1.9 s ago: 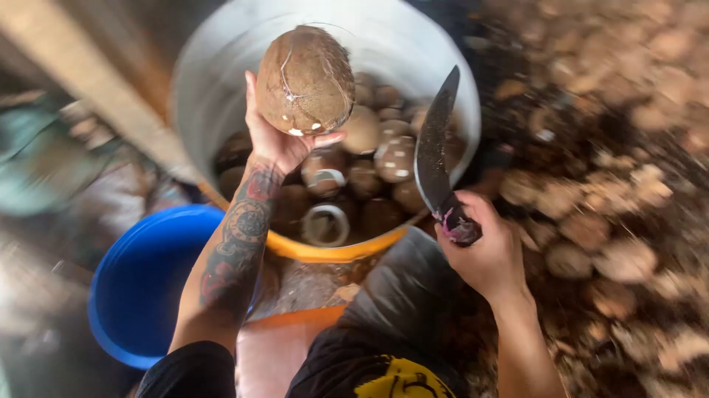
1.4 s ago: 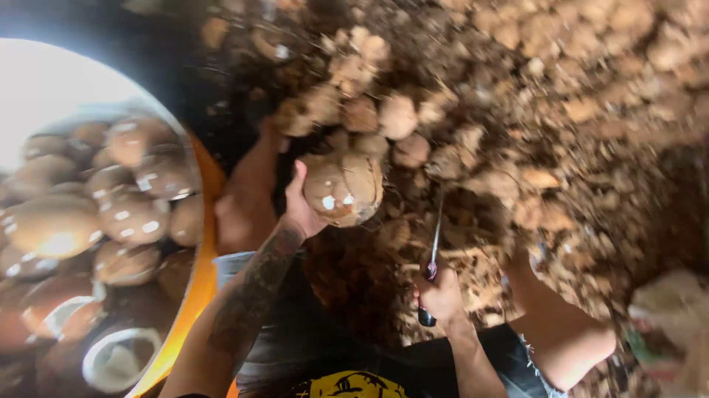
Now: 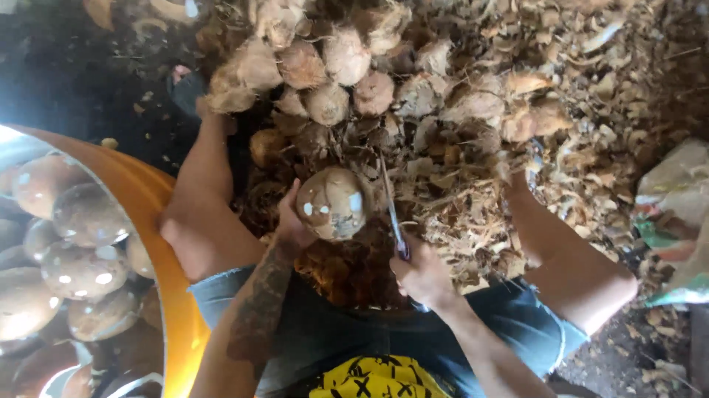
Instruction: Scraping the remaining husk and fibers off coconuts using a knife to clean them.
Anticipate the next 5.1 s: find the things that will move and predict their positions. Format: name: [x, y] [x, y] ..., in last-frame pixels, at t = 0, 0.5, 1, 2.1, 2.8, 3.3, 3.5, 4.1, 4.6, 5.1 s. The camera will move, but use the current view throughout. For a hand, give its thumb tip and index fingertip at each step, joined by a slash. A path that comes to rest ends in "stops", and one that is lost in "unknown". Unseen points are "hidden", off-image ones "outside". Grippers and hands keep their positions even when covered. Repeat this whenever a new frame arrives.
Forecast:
brown coconut with white nicks: [332, 203] [320, 200] [317, 191] [318, 186] [328, 192] [320, 195] [324, 197] stops
curved machete knife: [395, 221] [395, 241] [385, 242] [545, 340] [402, 206] [395, 236] [492, 272] [454, 232] [395, 223] [374, 230]
left hand: [295, 174]/[326, 180] [286, 170]/[314, 177] [281, 161]/[298, 172] [279, 167]/[311, 168] [290, 170]/[313, 173] [277, 165]/[310, 172] [293, 167]/[320, 173] [283, 172]/[321, 171] [279, 172]/[310, 169] [294, 167]/[323, 171]
right hand: [398, 262]/[392, 261] [392, 272]/[395, 285] [387, 262]/[385, 265] [404, 286]/[417, 291] [365, 257]/[378, 258] [390, 274]/[389, 281] [399, 290]/[410, 288] [403, 302]/[416, 294] [391, 270]/[391, 280] [385, 281]/[381, 283]

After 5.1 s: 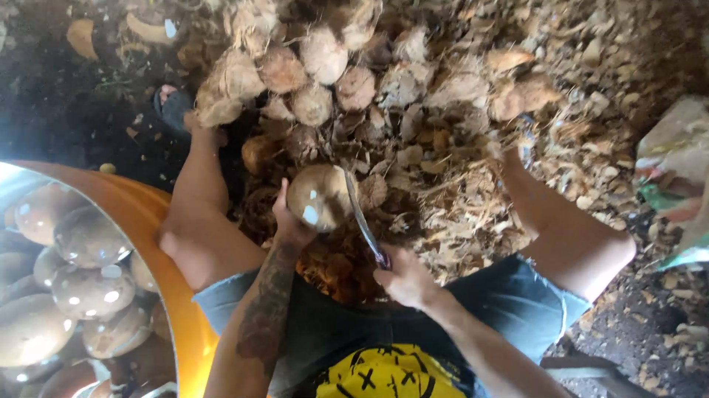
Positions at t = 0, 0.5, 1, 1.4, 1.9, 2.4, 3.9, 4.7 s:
curved machete knife: [366, 227] [383, 233] [362, 227] [380, 235] [381, 231] [381, 227] [512, 336] [366, 231]
left hand: [283, 175]/[312, 175] [269, 178]/[302, 174] [289, 182]/[306, 181] [294, 184]/[316, 180] [291, 180]/[313, 180] [290, 182]/[311, 185] [288, 178]/[317, 175] [286, 178]/[304, 173]
right hand: [383, 275]/[379, 278] [381, 274]/[383, 284] [369, 271]/[373, 275] [367, 310]/[369, 306] [377, 279]/[379, 285] [397, 271]/[396, 275] [390, 295]/[398, 290] [374, 276]/[377, 282]

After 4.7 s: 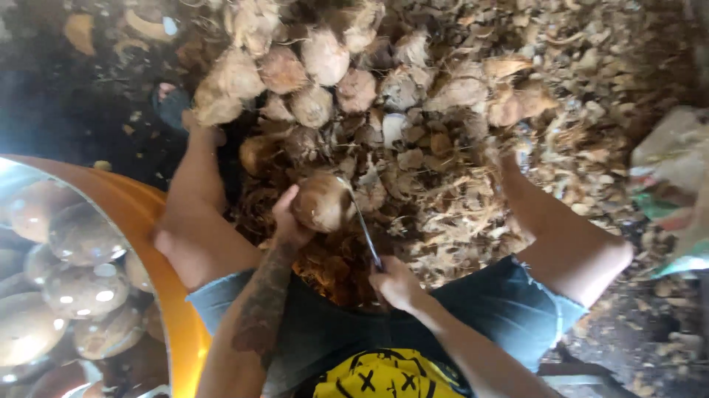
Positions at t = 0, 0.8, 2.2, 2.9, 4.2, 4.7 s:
brown coconut with white nicks: [323, 202] [320, 197] [311, 193] [321, 198] stops
curved machete knife: [367, 234] [349, 239] [393, 220] [371, 220] [355, 256] [370, 212]
left hand: [287, 179]/[305, 175] [310, 190]/[337, 177] [281, 185]/[313, 176] [291, 173]/[313, 172] [291, 174]/[322, 177] [296, 172]/[332, 175]
right hand: [374, 279]/[377, 285] [377, 294]/[380, 293] [390, 259]/[394, 252] [382, 265]/[382, 263] [381, 269]/[374, 255] [379, 258]/[380, 247]

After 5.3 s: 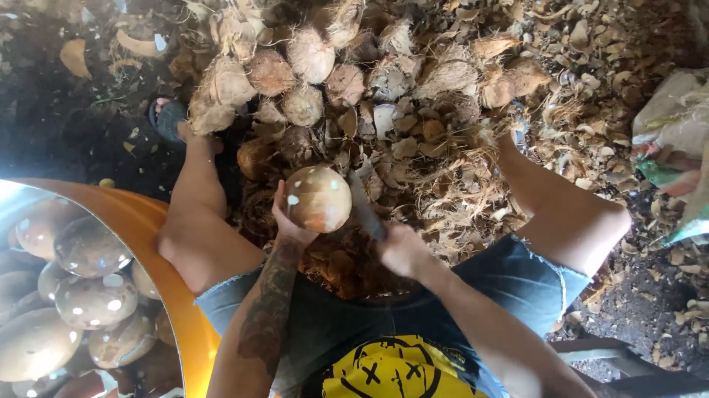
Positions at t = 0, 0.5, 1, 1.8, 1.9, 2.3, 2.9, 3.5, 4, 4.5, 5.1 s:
curved machete knife: [368, 212] [347, 242] [360, 217] [359, 244] [360, 220] [360, 219] [368, 206] [389, 192] [377, 198] [357, 212] [358, 212]
left hand: [282, 181]/[307, 180] [271, 193]/[299, 185] [276, 192]/[299, 185] [284, 187]/[315, 184] [281, 186]/[309, 183] [278, 183]/[307, 180] [289, 180]/[326, 184] [265, 201]/[297, 177] [312, 194]/[314, 173] [321, 193]/[315, 173] [322, 196]/[314, 175]
right hand: [378, 250]/[379, 245] [374, 268]/[375, 260] [371, 255]/[373, 253] [374, 255]/[373, 250] [374, 253]/[376, 250] [380, 252]/[379, 248] [377, 244]/[378, 236] [384, 223]/[390, 232] [384, 232]/[385, 235] [378, 247]/[377, 241] [374, 239]/[375, 234]

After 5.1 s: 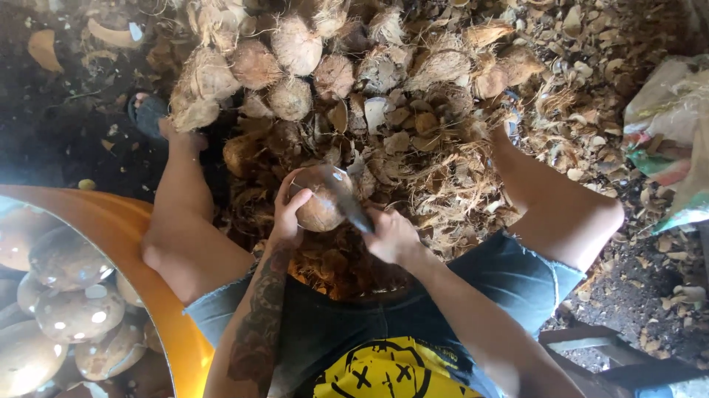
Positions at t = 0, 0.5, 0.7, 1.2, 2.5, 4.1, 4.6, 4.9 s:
brown coconut with white nicks: [319, 198] [321, 200] [323, 200] [332, 200] [337, 205] outside outside outside
curved machete knife: [350, 207] [382, 192] [353, 203] [347, 214] [398, 174] stops
left hand: [313, 191]/[304, 169] [302, 200]/[304, 166] [319, 209]/[309, 166] [341, 206]/[324, 173] [360, 216]/[334, 172] outside outside [128, 196]/[140, 188]
right hand: [367, 234]/[368, 229] [377, 219]/[379, 223] [370, 235]/[369, 228] [367, 234]/[368, 226] [365, 195]/[371, 183] outside [90, 291]/[69, 261] [244, 178]/[256, 168]

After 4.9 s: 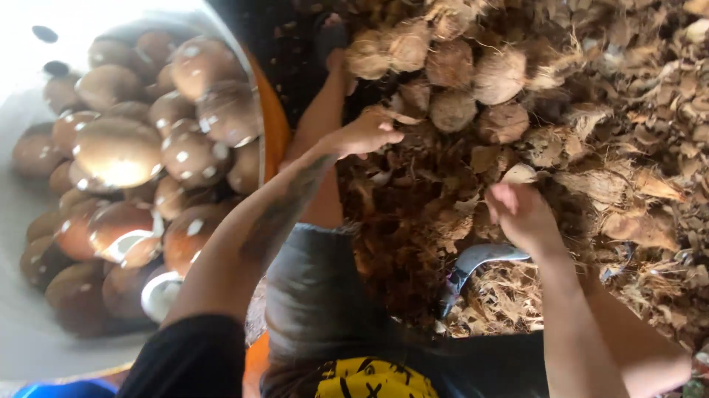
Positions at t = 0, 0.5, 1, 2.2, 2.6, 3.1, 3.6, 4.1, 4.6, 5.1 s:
curved machete knife: [474, 260] [474, 260] [504, 252] [642, 265] hidden hidden hidden hidden hidden hidden
fibrous husked coconut: [382, 122] [432, 105] [439, 98] [587, 225] [606, 246] [653, 291] [679, 331] [652, 318] [676, 289] [592, 225]
left hand: [400, 135]/[401, 132] [429, 125]/[435, 85] [443, 122]/[435, 84] [627, 232]/[599, 215] [628, 215]/[612, 231] [686, 270]/[663, 266] outside/[701, 327] [665, 315]/[650, 317] outside/[697, 269] [622, 198]/[602, 204]
right hand: [487, 197]/[494, 194] [479, 276]/[489, 294] [468, 269]/[488, 276] [551, 229]/[613, 217] [606, 239]/[644, 231] [676, 294]/outside [698, 327]/outside [678, 329]/[685, 335] outside [642, 220]/[642, 209]

